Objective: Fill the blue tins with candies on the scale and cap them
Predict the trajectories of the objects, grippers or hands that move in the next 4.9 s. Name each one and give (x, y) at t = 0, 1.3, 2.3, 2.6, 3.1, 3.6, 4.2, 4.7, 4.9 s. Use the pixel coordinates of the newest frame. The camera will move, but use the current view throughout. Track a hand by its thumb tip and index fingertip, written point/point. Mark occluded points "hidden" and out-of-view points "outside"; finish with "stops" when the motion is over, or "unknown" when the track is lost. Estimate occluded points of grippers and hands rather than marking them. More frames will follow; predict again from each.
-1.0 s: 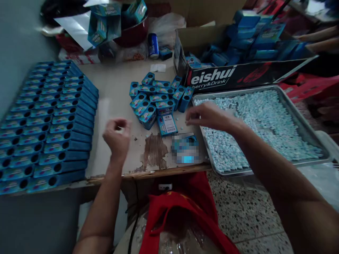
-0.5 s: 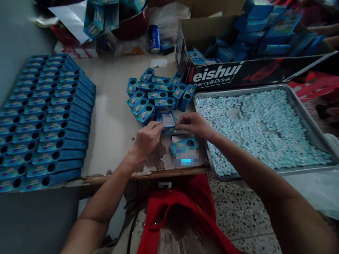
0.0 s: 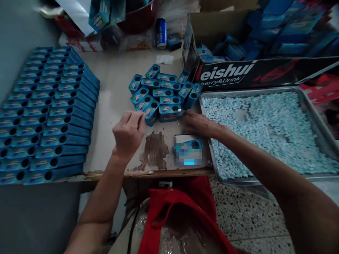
blue candy tin: (189, 149) (189, 149) (189, 149) (189, 145) (239, 128) (244, 128) (247, 130) (200, 134) (189, 141)
handful of pale blue candies: hidden hidden hidden (225, 143) (289, 124) (290, 124) (259, 132) (260, 135) hidden
left hand: (144, 116)/(144, 117) (175, 107)/(178, 103) (158, 144)/(156, 139) (182, 149)/(177, 132) (229, 133)/(236, 119) (237, 134)/(242, 123) (250, 140)/(242, 123) (203, 141)/(196, 127) (193, 146)/(185, 134)
right hand: (183, 130)/(178, 122) (187, 123)/(183, 122) (223, 157)/(218, 139) (218, 146)/(217, 142) (319, 100)/(297, 114) outside/(296, 112) (266, 123)/(269, 126) (258, 128)/(263, 128) (251, 127)/(256, 134)

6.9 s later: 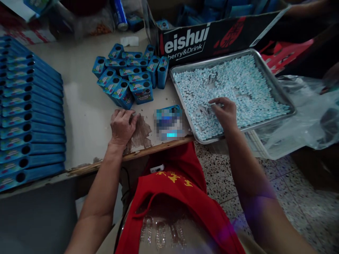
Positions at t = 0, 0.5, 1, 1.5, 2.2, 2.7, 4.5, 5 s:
blue candy tin: (168, 116) (166, 115) (183, 101) (167, 109) (171, 114) (171, 114) hidden (13, 40)
left hand: (140, 115)/(134, 115) (166, 121)/(157, 109) (174, 102)/(185, 97) (170, 113)/(157, 103) (139, 112)/(127, 109) (144, 115)/(136, 112) unknown
right hand: (212, 106)/(209, 104) (205, 91)/(201, 96) (198, 94)/(196, 94) (204, 97)/(201, 93) (206, 124)/(204, 114) (207, 111)/(206, 111) unknown

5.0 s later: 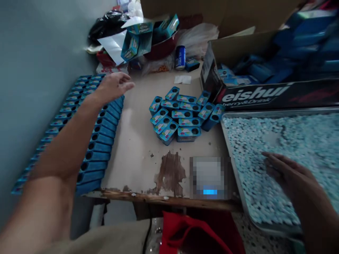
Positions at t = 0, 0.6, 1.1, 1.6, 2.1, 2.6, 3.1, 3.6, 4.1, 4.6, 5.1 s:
blue candy tin: (189, 133) (197, 137) (220, 165) (222, 169) (222, 169) (236, 162) (276, 163) (274, 154) (218, 164) (218, 168) (218, 168)
handful of pale blue candies: hidden hidden hidden hidden (276, 170) (305, 165) (329, 166) outside hidden hidden hidden
left hand: (136, 85)/(130, 83) (198, 140)/(200, 140) (222, 166)/(227, 160) (187, 159)/(185, 158) (189, 168)/(190, 160) (232, 164)/(233, 152) (274, 168)/(280, 155) (265, 161)/(274, 149) (221, 168)/(211, 149) (193, 165)/(184, 148) (187, 159)/(184, 152)
right hand: (263, 157)/(263, 156) (261, 155)/(256, 152) (255, 151)/(259, 134) (252, 148)/(255, 154) (270, 156)/(275, 164) (321, 137)/(290, 144) outside/(338, 134) outside (260, 174)/(278, 161) (292, 166)/(305, 175) (270, 177)/(275, 176)

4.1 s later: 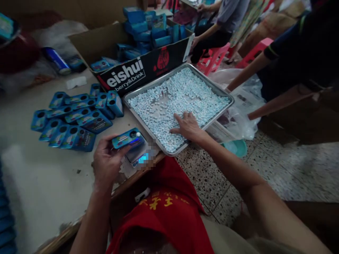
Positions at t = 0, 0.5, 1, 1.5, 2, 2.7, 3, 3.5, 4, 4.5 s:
blue candy tin: (129, 143) (133, 145) (133, 145) (133, 145) (135, 139) (134, 123) (132, 145) (137, 145) stops
left hand: (132, 144)/(120, 135) (115, 157)/(103, 150) (110, 156)/(104, 153) (110, 164)/(107, 159) (139, 143)/(135, 134) (136, 128)/(127, 118) (136, 148)/(125, 142) (91, 165)/(80, 166) (92, 166)/(81, 164) (119, 162)/(100, 151)
right hand: (172, 130)/(176, 116) (177, 114)/(182, 115) (170, 128)/(170, 126) (147, 128)/(154, 129) (154, 121)/(156, 119) (159, 119)/(159, 115) (158, 118)/(160, 120) (159, 124)/(159, 123) (151, 121)/(155, 122) (149, 124)/(152, 121)

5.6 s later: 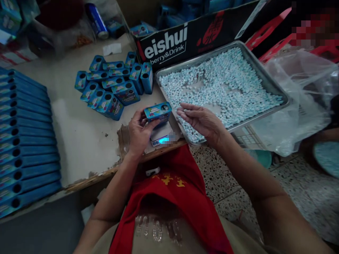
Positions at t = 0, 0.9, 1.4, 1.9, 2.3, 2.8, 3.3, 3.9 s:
blue candy tin: (158, 114) (158, 126) (158, 126) (164, 122) (162, 114) (163, 116) (155, 124) (153, 128)
left hand: (160, 121)/(152, 109) (138, 127)/(131, 121) (141, 132)/(131, 122) (165, 126)/(166, 117) (156, 118)/(165, 108) (160, 119)/(164, 109) (161, 130)/(151, 119) (121, 137)/(110, 125)
right hand: (182, 113)/(182, 106) (207, 94)/(203, 94) (212, 90)/(208, 89) unknown

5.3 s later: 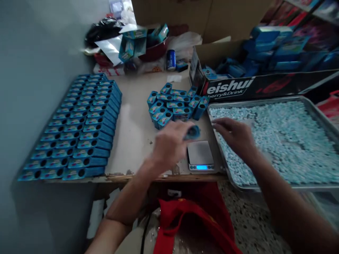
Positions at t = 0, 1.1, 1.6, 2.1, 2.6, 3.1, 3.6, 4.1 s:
blue candy tin: (165, 120) (205, 135) (206, 140) stops
handful of pale blue candies: hidden hidden hidden hidden (260, 141) (246, 144) (258, 136) (245, 137)
right hand: (214, 126)/(214, 125) (210, 137)/(208, 140) (246, 140)/(247, 136) (243, 128)/(243, 125) (253, 141)/(251, 141) (236, 135)/(237, 141) (258, 118)/(254, 130) (246, 116)/(243, 126)

